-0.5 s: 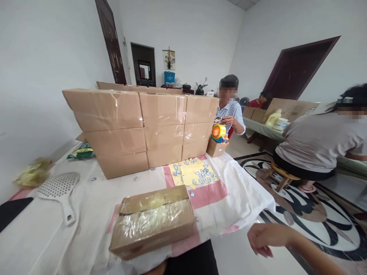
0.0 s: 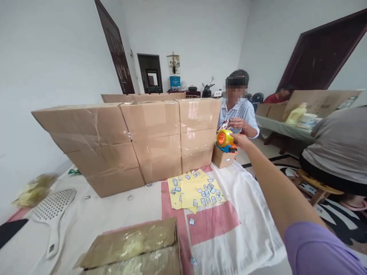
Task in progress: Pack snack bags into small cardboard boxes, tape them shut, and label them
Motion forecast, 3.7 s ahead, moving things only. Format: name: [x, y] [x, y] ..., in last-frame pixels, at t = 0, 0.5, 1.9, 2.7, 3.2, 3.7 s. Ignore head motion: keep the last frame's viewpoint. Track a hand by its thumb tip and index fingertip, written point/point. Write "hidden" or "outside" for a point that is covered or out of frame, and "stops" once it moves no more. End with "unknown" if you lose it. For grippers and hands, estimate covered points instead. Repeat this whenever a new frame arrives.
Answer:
tape dispenser with yellow roll: [227, 141] [237, 201] outside outside outside [241, 217]
right hand: [226, 131]/[231, 135] [242, 192]/[240, 191] [288, 256]/[249, 226] outside/[290, 258] outside [232, 208]/[253, 194]

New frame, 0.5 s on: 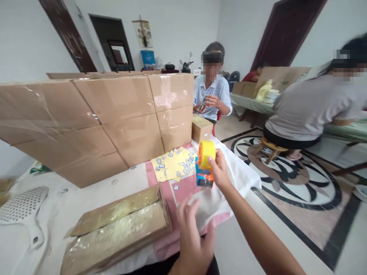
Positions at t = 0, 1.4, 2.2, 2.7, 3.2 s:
tape dispenser with yellow roll: [206, 163] [220, 213] [230, 226] [283, 223] [211, 175]
left hand: [208, 220]/[198, 201] outside/[211, 271] [188, 236]/[192, 231] [159, 226]/[162, 223] [149, 190]/[146, 206]
right hand: [210, 156]/[210, 156] [231, 183]/[213, 177] [256, 209]/[234, 186] [285, 205]/[276, 193] [205, 171]/[221, 158]

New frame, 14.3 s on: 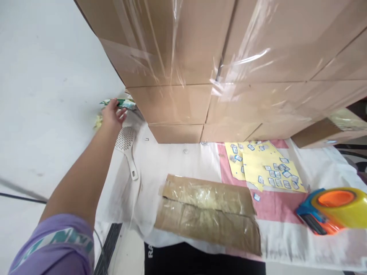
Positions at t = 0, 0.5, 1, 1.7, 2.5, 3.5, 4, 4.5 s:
small taped cardboard box: [206, 214] [206, 214] [206, 214] [188, 226] [196, 203] [225, 181] [213, 189] [207, 201]
green and white snack bag: [122, 105] [114, 125] [144, 162] hidden hidden outside [39, 160] hidden
left hand: [116, 95]/[121, 101] [95, 90]/[100, 100] unknown

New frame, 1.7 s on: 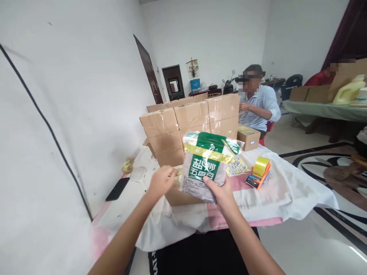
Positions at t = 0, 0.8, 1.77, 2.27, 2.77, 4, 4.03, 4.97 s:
small taped cardboard box: [179, 191] [186, 190] [200, 174] [197, 184] [190, 184] [195, 181] stops
green and white snack bag: [208, 166] [203, 147] [174, 164] [121, 163] [121, 165] [131, 163] [131, 161] [139, 147]
left hand: [174, 169]/[175, 173] [180, 198]/[183, 200] [181, 196]/[184, 183] [189, 193]/[188, 179] [179, 186]/[181, 178] [133, 165]/[132, 165] [134, 167]/[132, 166] [137, 143]/[136, 144]
right hand: [203, 178]/[205, 170] [199, 160]/[204, 155] [178, 163]/[176, 165] [132, 153]/[131, 158] [155, 200]/[150, 195] [154, 208]/[155, 194] [150, 203]/[153, 187] [145, 204]/[143, 198]

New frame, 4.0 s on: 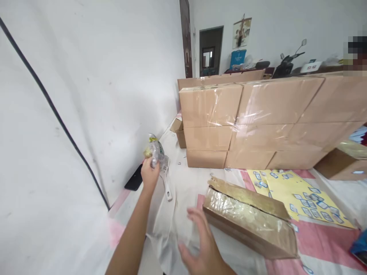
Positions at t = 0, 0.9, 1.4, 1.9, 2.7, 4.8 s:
small taped cardboard box: [249, 218] [249, 218] [249, 218] [248, 217] [240, 214] [239, 220]
tape dispenser with yellow roll: [361, 246] [361, 246] [361, 246] [361, 246] [357, 227] [351, 249]
green and white snack bag: [155, 152] [165, 131] [171, 139] stops
left hand: [158, 162]/[156, 159] [164, 128]/[163, 129] [194, 177]/[196, 165] [237, 220]/[235, 201] [265, 238]/[258, 214] outside
right hand: [179, 239]/[185, 213] [167, 216]/[165, 208] [168, 219]/[169, 212] outside outside outside

